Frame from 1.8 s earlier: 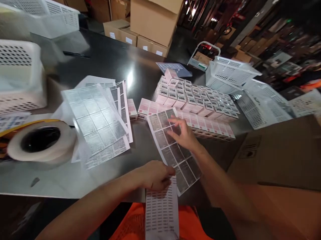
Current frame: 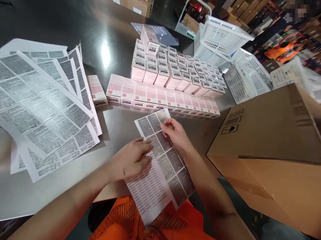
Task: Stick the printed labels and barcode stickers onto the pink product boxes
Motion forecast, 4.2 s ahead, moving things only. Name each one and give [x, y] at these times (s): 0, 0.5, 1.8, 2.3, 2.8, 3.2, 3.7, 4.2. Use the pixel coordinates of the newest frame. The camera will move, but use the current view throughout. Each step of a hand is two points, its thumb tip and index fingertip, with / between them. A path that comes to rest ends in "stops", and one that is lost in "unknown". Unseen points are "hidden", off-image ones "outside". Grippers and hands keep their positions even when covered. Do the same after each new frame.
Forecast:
sheet of silver printed labels: [164, 156] [167, 145] [163, 153] [163, 153] [162, 152] [162, 152] [162, 148] [160, 145]
white sheet of small stickers: [148, 186] [153, 182] [144, 191] [144, 191] [144, 190] [144, 190] [141, 185] [141, 181]
left hand: [148, 156]/[151, 159] [149, 147]/[149, 156] [149, 155]/[150, 157] [149, 155]/[151, 157] [149, 155]/[151, 156] [149, 154]/[151, 157] [144, 147]/[145, 144] [145, 147]/[146, 142]
right hand: [159, 125]/[164, 125] [157, 147]/[154, 144] [154, 133]/[151, 135] [154, 133]/[150, 133] [153, 133]/[151, 135] [153, 132]/[152, 135] [157, 135]/[151, 136] [154, 129]/[154, 134]

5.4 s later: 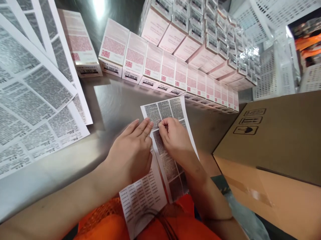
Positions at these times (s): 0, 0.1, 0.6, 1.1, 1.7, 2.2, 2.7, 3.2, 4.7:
sheet of silver printed labels: [169, 147] [169, 146] [169, 146] [175, 142] [172, 152] stops
white sheet of small stickers: [142, 191] [142, 191] [150, 183] [153, 185] [149, 186] [149, 188] [149, 186] [148, 189] [144, 189]
left hand: [149, 147]/[152, 135] [149, 147]/[152, 135] [151, 142]/[151, 142] [152, 142]/[150, 146] [150, 143]/[150, 143] [151, 143]/[149, 144] [151, 144]/[149, 145] stops
right hand: [162, 123]/[161, 129] [162, 124]/[161, 128] [168, 128]/[168, 125] [159, 147]/[158, 148] [178, 123]/[178, 123] [172, 121]/[183, 115] [173, 122]/[186, 114] [184, 118]/[183, 123] [165, 148]/[163, 151]

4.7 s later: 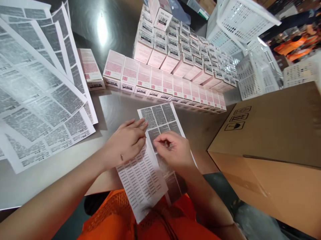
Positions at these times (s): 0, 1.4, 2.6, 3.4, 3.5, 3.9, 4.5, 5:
sheet of silver printed labels: [165, 147] [164, 138] [148, 147] [148, 147] [148, 147] [148, 147] [151, 149] [155, 148]
white sheet of small stickers: [141, 178] [145, 168] [155, 155] [132, 175] [130, 174] [129, 173] [118, 191] [120, 190]
left hand: [145, 137]/[145, 144] [144, 132]/[143, 139] [149, 144]/[149, 133] [145, 153]/[136, 160] [143, 152]/[134, 159] [141, 152]/[131, 160] [135, 167]/[132, 169] [137, 167]/[132, 171]
right hand: [157, 141]/[156, 143] [156, 163]/[164, 143] [168, 145]/[164, 144] [160, 157]/[153, 156] [158, 156]/[153, 158] [160, 159]/[154, 163] [190, 143]/[202, 136] [161, 142]/[170, 135]

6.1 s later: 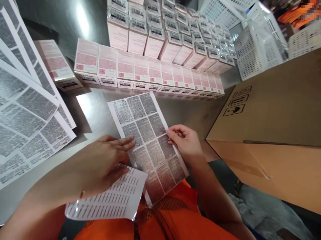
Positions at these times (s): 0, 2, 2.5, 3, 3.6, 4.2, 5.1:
sheet of silver printed labels: [149, 143] [163, 127] [159, 121] stops
white sheet of small stickers: [109, 193] hidden [145, 157] [132, 148] [137, 156] [132, 159] [136, 189]
right hand: [163, 130]/[167, 131] [164, 142]/[166, 126] [155, 145]/[150, 138] [165, 138]/[161, 132] [164, 142]/[159, 138] [163, 147]/[157, 150] [157, 141]/[164, 132]

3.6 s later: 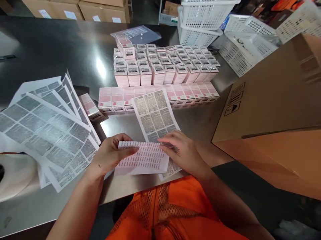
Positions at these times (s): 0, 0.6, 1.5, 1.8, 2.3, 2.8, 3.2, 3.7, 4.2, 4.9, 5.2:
white sheet of small stickers: [142, 158] [139, 161] [145, 188] [145, 188] [144, 189] [145, 190] [146, 189] [144, 176] [141, 175] [149, 179] [149, 184]
left hand: [140, 148]/[131, 146] [142, 150]/[133, 150] [143, 178]/[149, 173] [143, 178]/[148, 173] [143, 179]/[147, 174] [143, 178]/[147, 174] [144, 179]/[146, 175] [145, 164]/[136, 163] [146, 161]/[136, 160] [148, 169]/[141, 170] [149, 172]/[147, 173]
right hand: [162, 145]/[157, 143] [162, 149]/[158, 153] [160, 148]/[165, 139] [160, 149]/[164, 140] [161, 150]/[162, 139] [170, 144]/[172, 149] [169, 144]/[171, 149] [162, 160]/[162, 157] [161, 166]/[160, 170] [182, 140]/[185, 139] [179, 141]/[186, 133]

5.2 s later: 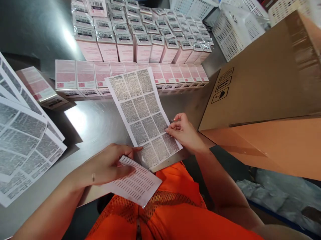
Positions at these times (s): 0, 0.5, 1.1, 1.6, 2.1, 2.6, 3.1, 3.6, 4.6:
white sheet of small stickers: [132, 180] [131, 180] [127, 184] [128, 183] stops
right hand: [166, 130]/[174, 121] [166, 130]/[173, 121] [157, 165]/[161, 175] [156, 162]/[159, 172] [156, 162]/[162, 167] [149, 175]/[146, 173] [167, 156]/[169, 161] [168, 155]/[168, 161] [153, 175]/[151, 179]

